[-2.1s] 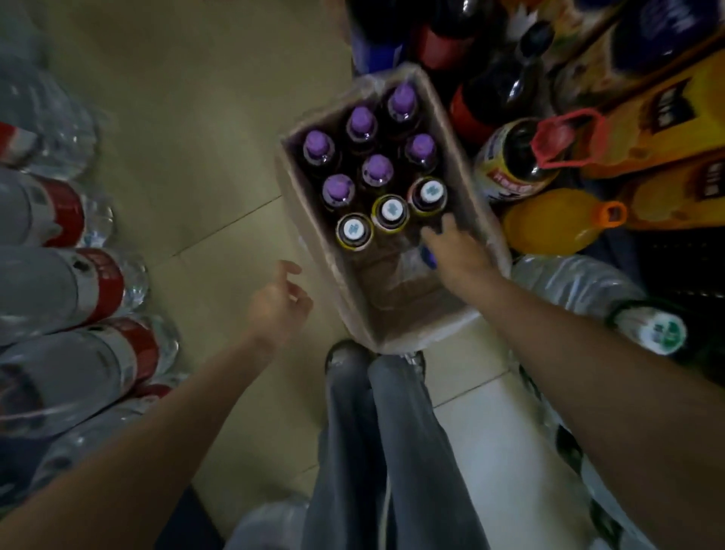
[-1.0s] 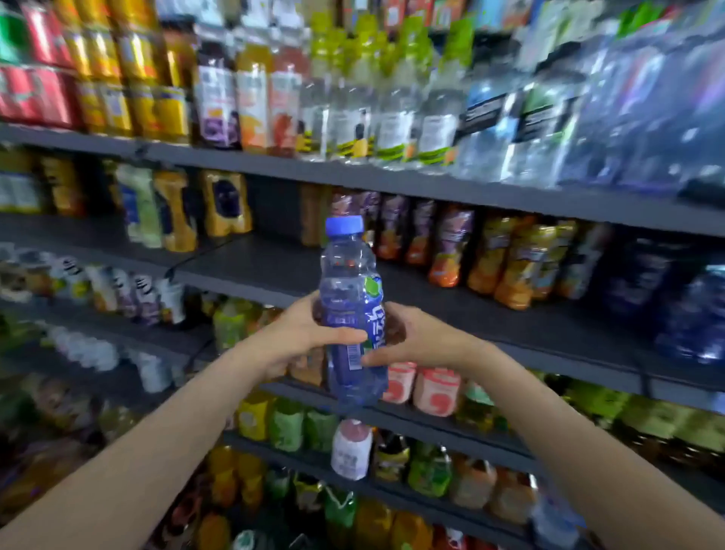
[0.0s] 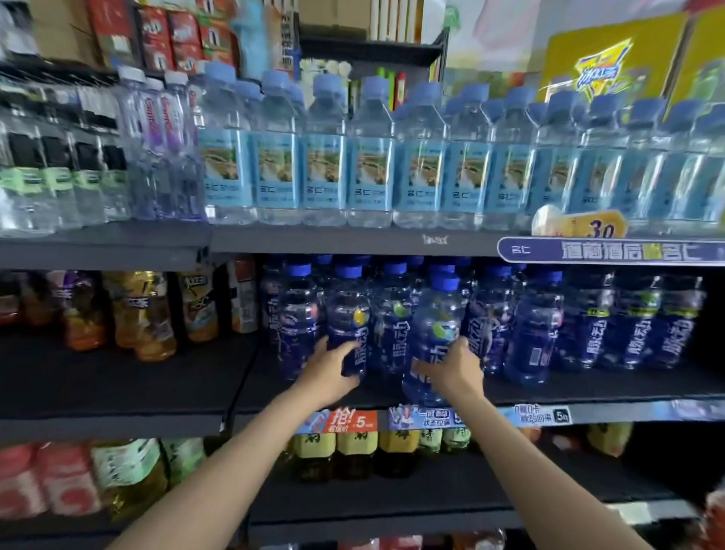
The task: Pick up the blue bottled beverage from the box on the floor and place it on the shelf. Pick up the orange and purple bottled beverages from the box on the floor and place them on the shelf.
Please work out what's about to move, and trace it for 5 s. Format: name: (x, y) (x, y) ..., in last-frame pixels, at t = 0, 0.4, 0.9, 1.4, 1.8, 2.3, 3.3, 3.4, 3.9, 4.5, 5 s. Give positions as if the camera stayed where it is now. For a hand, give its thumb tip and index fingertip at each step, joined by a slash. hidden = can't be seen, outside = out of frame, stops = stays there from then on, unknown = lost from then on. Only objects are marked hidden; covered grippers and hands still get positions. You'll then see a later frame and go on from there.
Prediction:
blue drink bottle: (435, 338) (413, 324) (404, 335) stops
left hand: (360, 373)/(360, 337) (349, 378)/(359, 338) (126, 453)/(130, 417) unknown
right hand: (413, 364)/(446, 353) (393, 346)/(433, 331) (156, 382)/(162, 348) outside outside outside outside outside outside outside outside

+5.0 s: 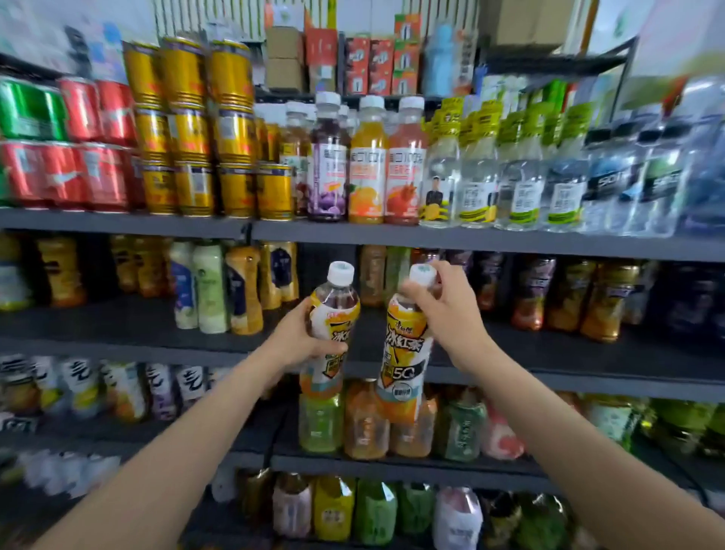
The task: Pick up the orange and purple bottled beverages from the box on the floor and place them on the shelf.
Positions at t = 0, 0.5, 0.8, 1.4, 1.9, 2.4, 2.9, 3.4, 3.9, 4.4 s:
white-capped orange iced tea bottle: (330, 332) (472, 316) (479, 311) (557, 319) (627, 319) (640, 314) (667, 306) hidden hidden hidden
white-capped orange iced tea bottle: (407, 345) (562, 315) (545, 314) (648, 327) (661, 315) (651, 303) hidden hidden hidden hidden
left hand: (349, 350)/(336, 309) (498, 325)/(484, 296) (508, 321)/(489, 293) (583, 323)/(564, 298) (656, 318)/(616, 289) (660, 333)/(623, 312) (635, 336)/(626, 319) (472, 465)/(472, 448) outside outside
right hand: (402, 279)/(411, 276) (572, 271)/(578, 261) (534, 300)/(559, 262) (638, 301)/(670, 297) (661, 318)/(681, 319) (664, 342)/(657, 324) (672, 331)/(682, 322) (498, 420)/(494, 389) outside outside

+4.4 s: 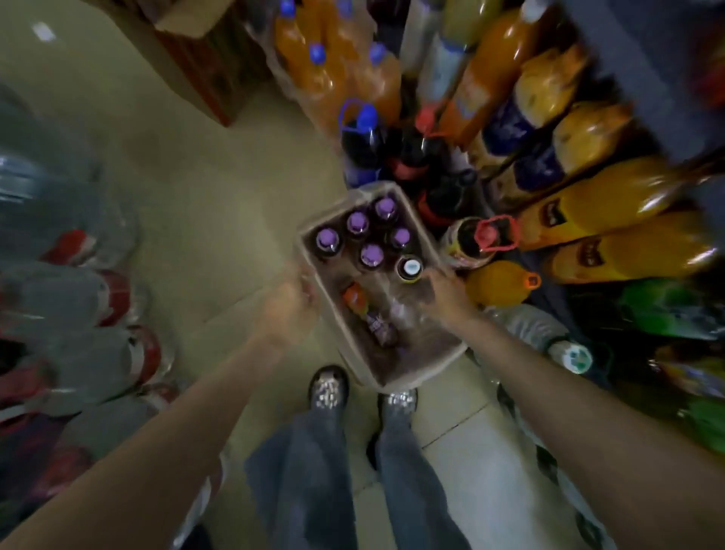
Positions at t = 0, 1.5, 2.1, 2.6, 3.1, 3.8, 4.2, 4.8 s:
purple-capped iced tea bottle: (399, 240) (399, 240) (399, 240) (399, 240) (399, 240) (399, 240) (390, 294) (396, 300)

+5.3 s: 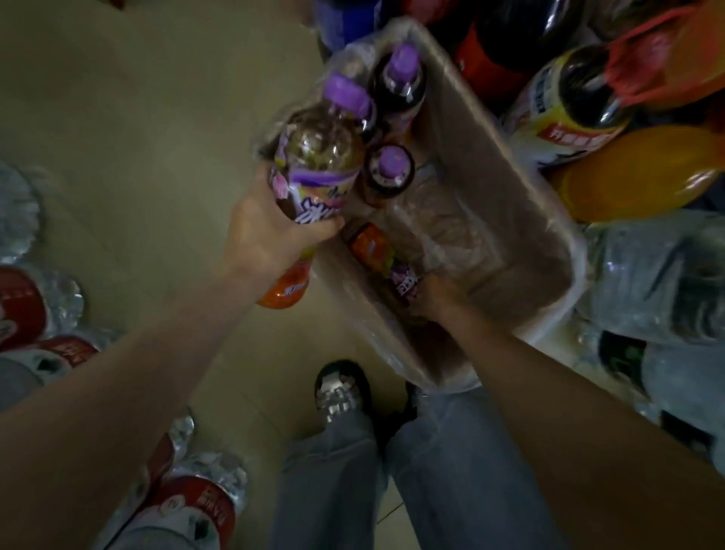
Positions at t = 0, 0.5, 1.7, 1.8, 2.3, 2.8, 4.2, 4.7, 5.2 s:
purple-capped iced tea bottle: (312, 191) (337, 211) hidden hidden hidden hidden hidden hidden hidden
left hand: (344, 223)/(301, 180) (358, 244)/(327, 196) unknown
right hand: (404, 312)/(419, 289) (398, 311)/(420, 273) unknown

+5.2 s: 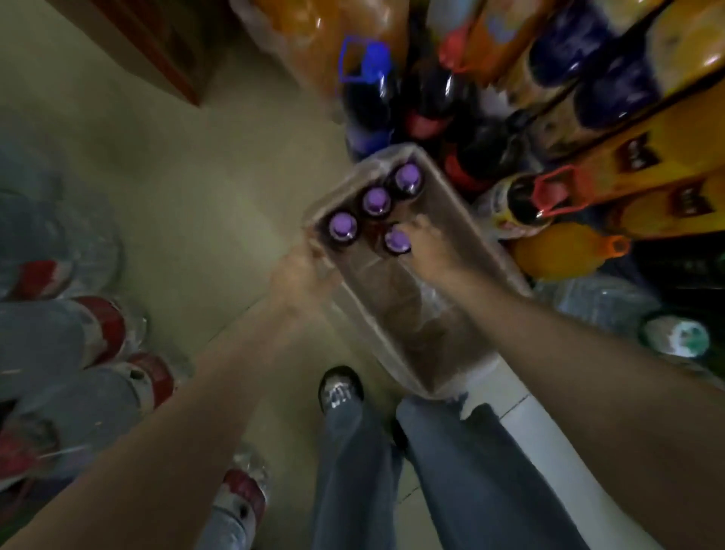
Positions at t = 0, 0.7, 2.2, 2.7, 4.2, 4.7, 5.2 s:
purple-capped iced tea bottle: (395, 240) (350, 246) hidden hidden hidden hidden hidden
left hand: (334, 266)/(312, 239) (380, 290)/(355, 243) unknown
right hand: (400, 255)/(395, 229) (334, 200)/(339, 181) unknown

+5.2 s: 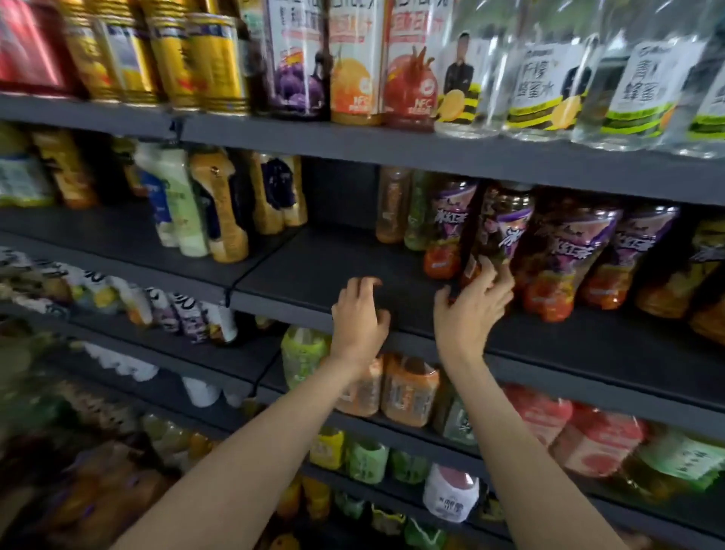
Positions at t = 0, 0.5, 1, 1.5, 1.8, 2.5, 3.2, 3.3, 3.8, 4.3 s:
purple-capped iced tea bottle: outside outside outside outside outside outside outside outside (331, 264) (425, 261)
purple-capped iced tea bottle: outside outside outside outside outside outside outside (12, 317) (462, 287) (528, 273)
left hand: (380, 304)/(377, 279) (30, 542)/(27, 548) outside outside outside outside outside (10, 341)/(17, 292) (355, 301)/(339, 230) (456, 270)/(424, 227)
right hand: (447, 292)/(482, 263) (90, 519)/(117, 482) outside outside outside outside outside (30, 247)/(16, 243) (490, 200)/(505, 203) (505, 249)/(560, 198)

